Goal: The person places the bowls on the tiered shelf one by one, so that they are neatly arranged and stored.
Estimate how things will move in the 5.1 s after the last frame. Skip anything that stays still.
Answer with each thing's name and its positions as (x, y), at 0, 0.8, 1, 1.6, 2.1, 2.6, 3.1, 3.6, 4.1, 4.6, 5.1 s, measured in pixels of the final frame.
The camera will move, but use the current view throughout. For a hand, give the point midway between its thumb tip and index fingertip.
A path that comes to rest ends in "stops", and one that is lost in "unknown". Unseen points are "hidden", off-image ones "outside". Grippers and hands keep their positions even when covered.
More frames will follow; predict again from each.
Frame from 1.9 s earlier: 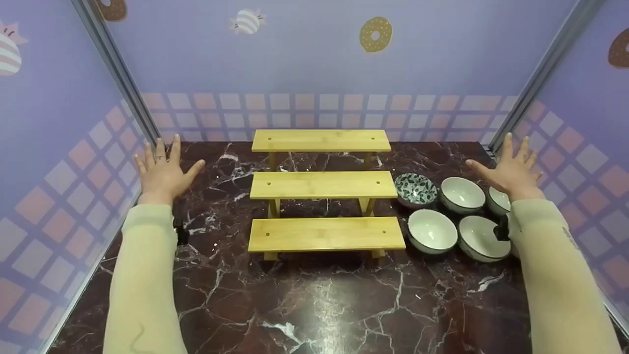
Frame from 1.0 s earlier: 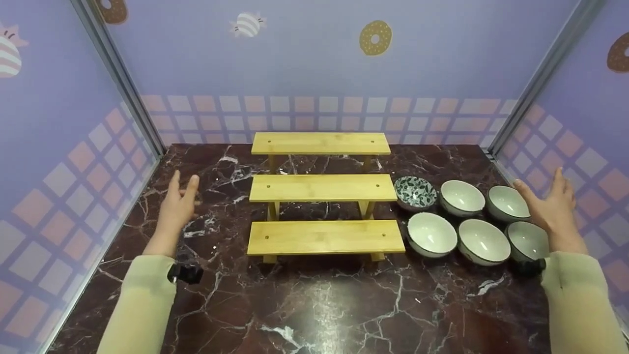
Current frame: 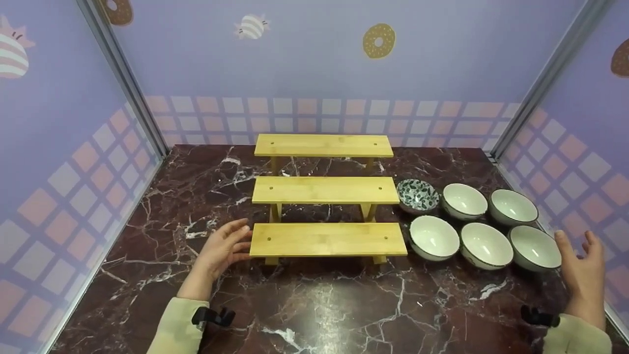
pale green bowl with dark rim: (535, 249) (535, 249) (535, 249) (536, 249) (540, 247) (546, 243) (547, 234) (541, 217) (515, 198) (483, 180) (454, 163)
left hand: (244, 219) (254, 229) stops
right hand: (573, 228) (550, 244) (548, 244) (544, 246) (548, 247) (558, 243) (559, 234) (553, 216) (527, 196) (495, 173) (464, 156)

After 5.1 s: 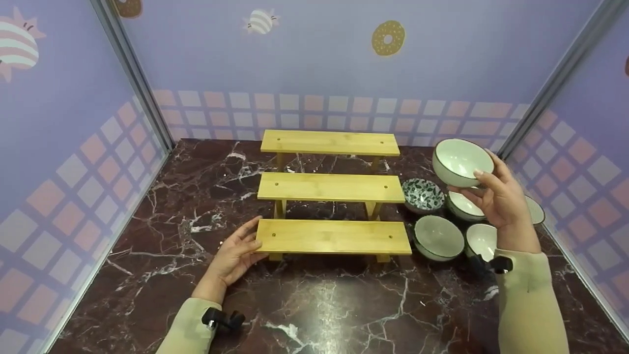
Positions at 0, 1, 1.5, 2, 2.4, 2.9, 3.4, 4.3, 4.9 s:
pale green bowl with dark rim: (463, 163) (404, 137) (370, 130) (340, 125) (320, 124) (308, 125) stops
right hand: (473, 156) (414, 129) (380, 121) (351, 115) (330, 115) (318, 116) (315, 118) (319, 118) (333, 126)

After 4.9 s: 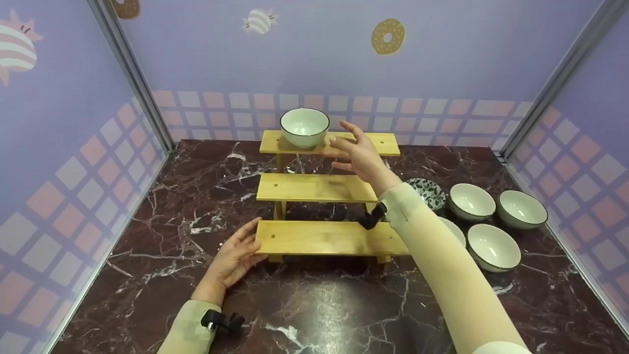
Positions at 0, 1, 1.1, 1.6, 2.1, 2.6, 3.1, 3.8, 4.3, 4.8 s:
right hand: (333, 126) (380, 150) (388, 153) (422, 169) (451, 181) (489, 197) (522, 215) (518, 235) (509, 242) (504, 244)

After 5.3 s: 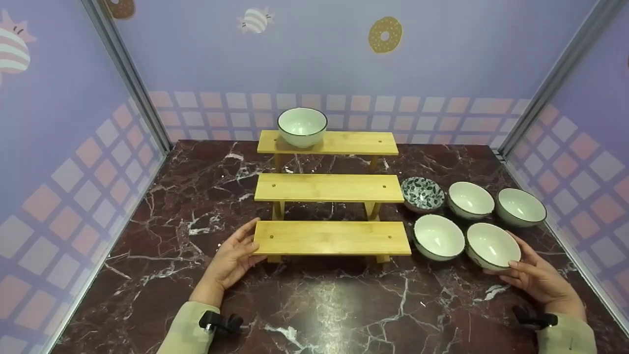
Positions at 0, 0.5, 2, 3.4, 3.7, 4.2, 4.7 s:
white bowl with floral pattern: (493, 247) (499, 244) (494, 208) (432, 157) (420, 147) (396, 131) (374, 123)
right hand: (505, 244) (511, 241) (507, 205) (443, 149) (429, 139) (404, 124) (383, 115)

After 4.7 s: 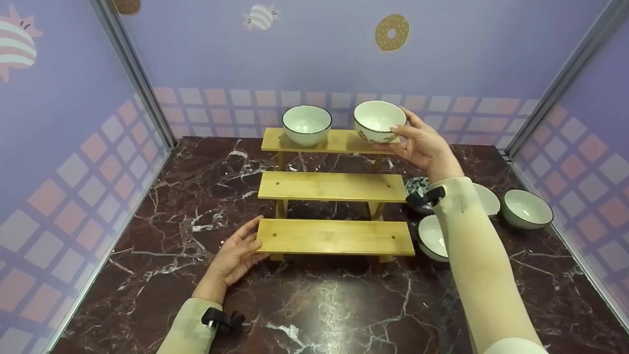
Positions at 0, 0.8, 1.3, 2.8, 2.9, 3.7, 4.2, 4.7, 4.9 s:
white bowl with floral pattern: (379, 122) (361, 123) stops
right hand: (389, 114) (370, 115) (369, 116) (425, 141) (433, 146) (482, 198) (472, 223) (456, 233) (452, 233)

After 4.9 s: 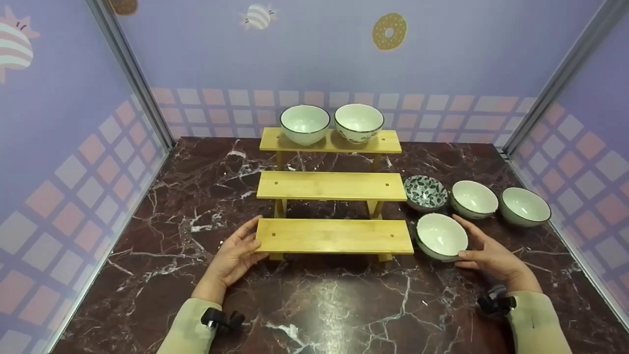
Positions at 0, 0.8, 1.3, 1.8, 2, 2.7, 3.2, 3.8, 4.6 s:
white bowl with dark rim: (441, 237) (442, 237) (449, 232) (450, 222) (448, 216) (419, 195) (391, 185) (355, 174) (316, 170)
right hand: (450, 231) (449, 229) (456, 224) (459, 214) (458, 209) (431, 188) (403, 176) (367, 166) (326, 163)

